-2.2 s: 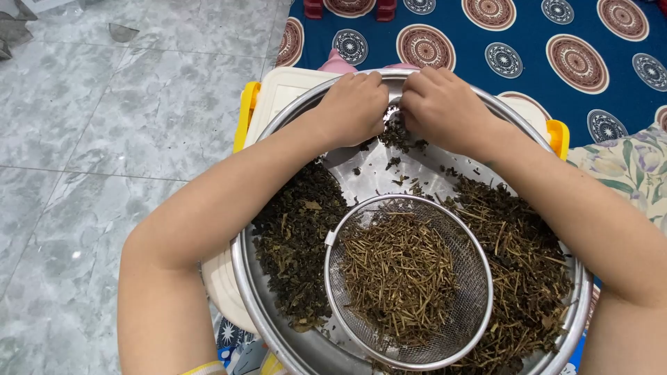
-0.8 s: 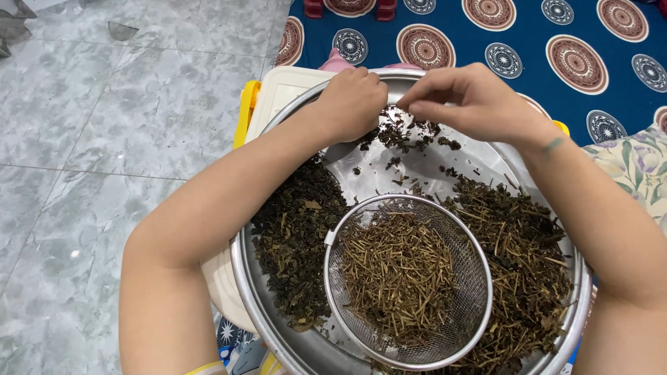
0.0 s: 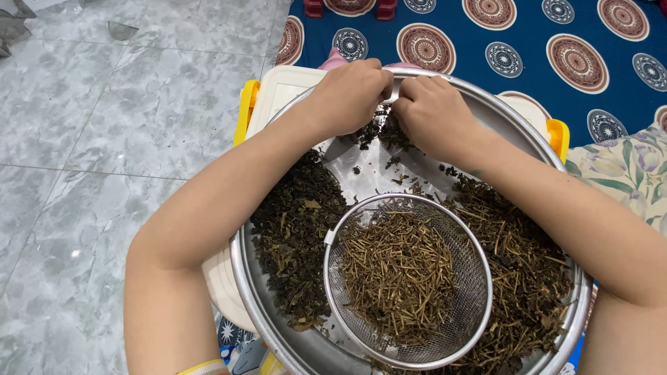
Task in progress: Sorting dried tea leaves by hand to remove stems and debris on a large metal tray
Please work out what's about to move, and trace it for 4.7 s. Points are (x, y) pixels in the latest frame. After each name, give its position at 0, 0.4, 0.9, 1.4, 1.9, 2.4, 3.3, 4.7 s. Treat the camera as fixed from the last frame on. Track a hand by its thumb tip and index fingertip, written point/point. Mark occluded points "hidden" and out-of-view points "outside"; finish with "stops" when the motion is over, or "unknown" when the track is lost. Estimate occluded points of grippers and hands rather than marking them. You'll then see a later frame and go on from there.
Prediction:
left hand: (379, 93)/(381, 94) (372, 101)/(383, 92) (381, 106)/(382, 99) (378, 76)/(383, 76) (406, 208)/(399, 211) (371, 102)/(373, 103) (393, 144)/(401, 140) (363, 116)/(358, 112)
right hand: (397, 114)/(399, 106) (410, 108)/(409, 105) (415, 95)/(405, 89) (435, 126)/(424, 117) (417, 104)/(412, 96) (405, 103)/(410, 100) (454, 140)/(439, 140) (407, 107)/(412, 97)

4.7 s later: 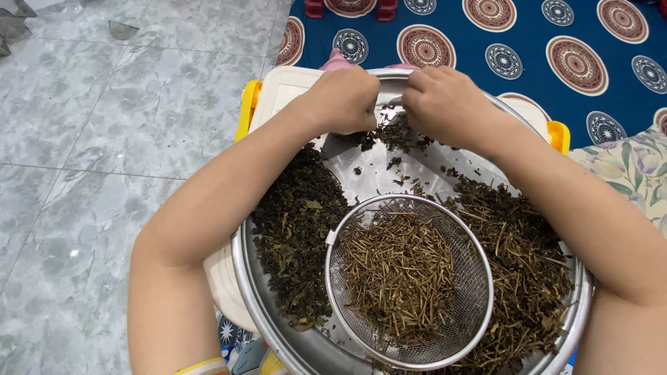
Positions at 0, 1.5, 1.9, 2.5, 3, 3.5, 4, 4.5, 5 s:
left hand: (365, 117)/(359, 112) (398, 161)/(401, 150) (366, 115)/(373, 114) (387, 119)/(383, 118) (382, 114)/(384, 100) (423, 228)/(431, 231) (382, 129)/(381, 126) (365, 122)/(370, 119) (371, 131)/(369, 132)
right hand: (408, 108)/(413, 97) (428, 133)/(439, 132) (428, 143)/(430, 141) (421, 154)/(430, 155) (434, 145)/(426, 143) (420, 116)/(422, 109) (415, 133)/(414, 125) (406, 129)/(410, 122) (413, 132)/(407, 128)

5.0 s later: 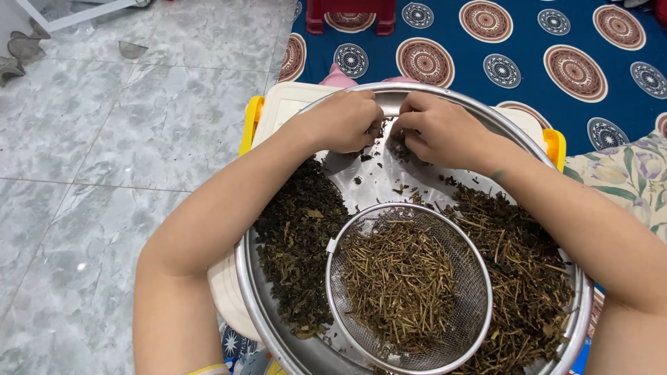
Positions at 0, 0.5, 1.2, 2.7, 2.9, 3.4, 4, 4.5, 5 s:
left hand: (369, 138)/(367, 139) (370, 119)/(368, 118) (364, 132)/(361, 130) (358, 138)/(355, 112) (353, 151)/(351, 120) (374, 123)/(375, 116) (379, 114)/(380, 122) (377, 111)/(381, 118) (369, 122)/(382, 112)
right hand: (409, 138)/(404, 134) (404, 138)/(393, 137) (404, 133)/(383, 129) (428, 132)/(424, 129) (430, 141)/(424, 137) (409, 129)/(416, 124) (404, 126)/(413, 127) (415, 129)/(423, 128) (437, 129)/(440, 121)

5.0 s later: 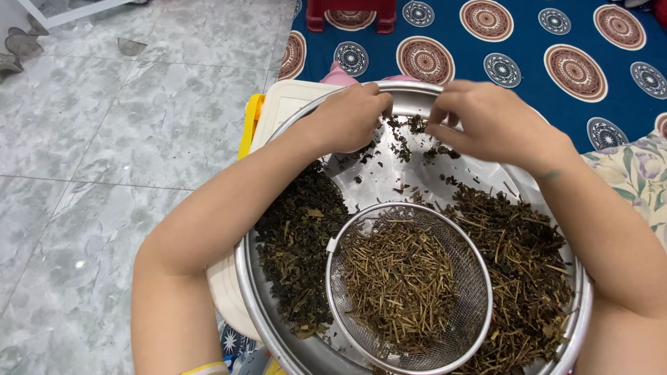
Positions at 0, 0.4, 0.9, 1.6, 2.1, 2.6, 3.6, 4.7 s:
left hand: (369, 123)/(383, 112) (365, 120)/(376, 126) (360, 116)/(381, 117) (369, 118)/(393, 111) (380, 131)/(406, 123) (380, 132)/(392, 132) (377, 120)/(381, 131) (380, 121)/(394, 122)
right hand: (438, 129)/(440, 121) (431, 134)/(427, 131) (426, 132)/(417, 125) (421, 124)/(431, 120) (434, 157)/(432, 159) (438, 125)/(431, 117) (418, 127)/(421, 124) (449, 135)/(442, 127)

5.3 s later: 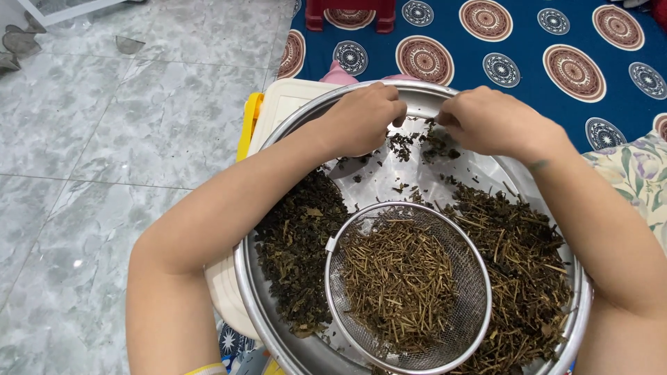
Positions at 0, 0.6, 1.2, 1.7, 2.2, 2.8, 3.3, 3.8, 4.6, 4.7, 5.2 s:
small batch of dark tea leaves: (409, 144) (409, 144) (409, 144) (409, 144) (409, 144) (409, 144) (377, 147) (376, 149) hidden hidden hidden
left hand: (375, 121)/(393, 120) (376, 118)/(388, 126) (375, 114)/(389, 123) (360, 108)/(377, 106) (351, 135)/(364, 133) (362, 119)/(375, 125) (367, 116)/(373, 119) (382, 94)/(383, 90) (359, 144)/(354, 129) (332, 158)/(332, 141) (267, 146)/(275, 134)
right hand: (458, 130)/(450, 130) (445, 132)/(446, 135) (436, 127)/(445, 126) (432, 204)/(432, 204) (446, 171)/(432, 171) (423, 137)/(430, 128) (403, 133)/(396, 116) (390, 121)/(382, 119) (441, 91)/(432, 87) (456, 95)/(447, 92) (360, 159)/(355, 115)

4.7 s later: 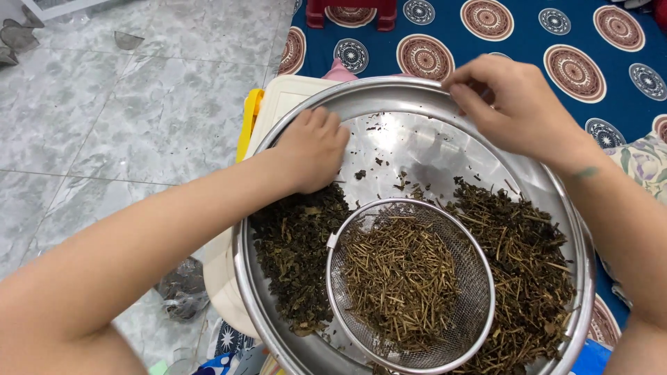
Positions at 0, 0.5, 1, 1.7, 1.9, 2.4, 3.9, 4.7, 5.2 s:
left hand: (332, 155)/(332, 137) (267, 141)/(275, 130) (281, 127)/(281, 124) (284, 121)/(289, 106) (290, 119)/(293, 105) (314, 137)/(335, 131) (359, 120)/(362, 113) (372, 119)/(364, 106) (377, 106)/(382, 102)
right hand: (457, 92)/(448, 88) (360, 155)/(355, 111) (344, 178)/(345, 175) (336, 179)/(332, 173) (339, 177)/(333, 167) (376, 179)/(379, 181) (398, 147)/(403, 117) (414, 133)/(412, 130) (415, 116)/(413, 112)

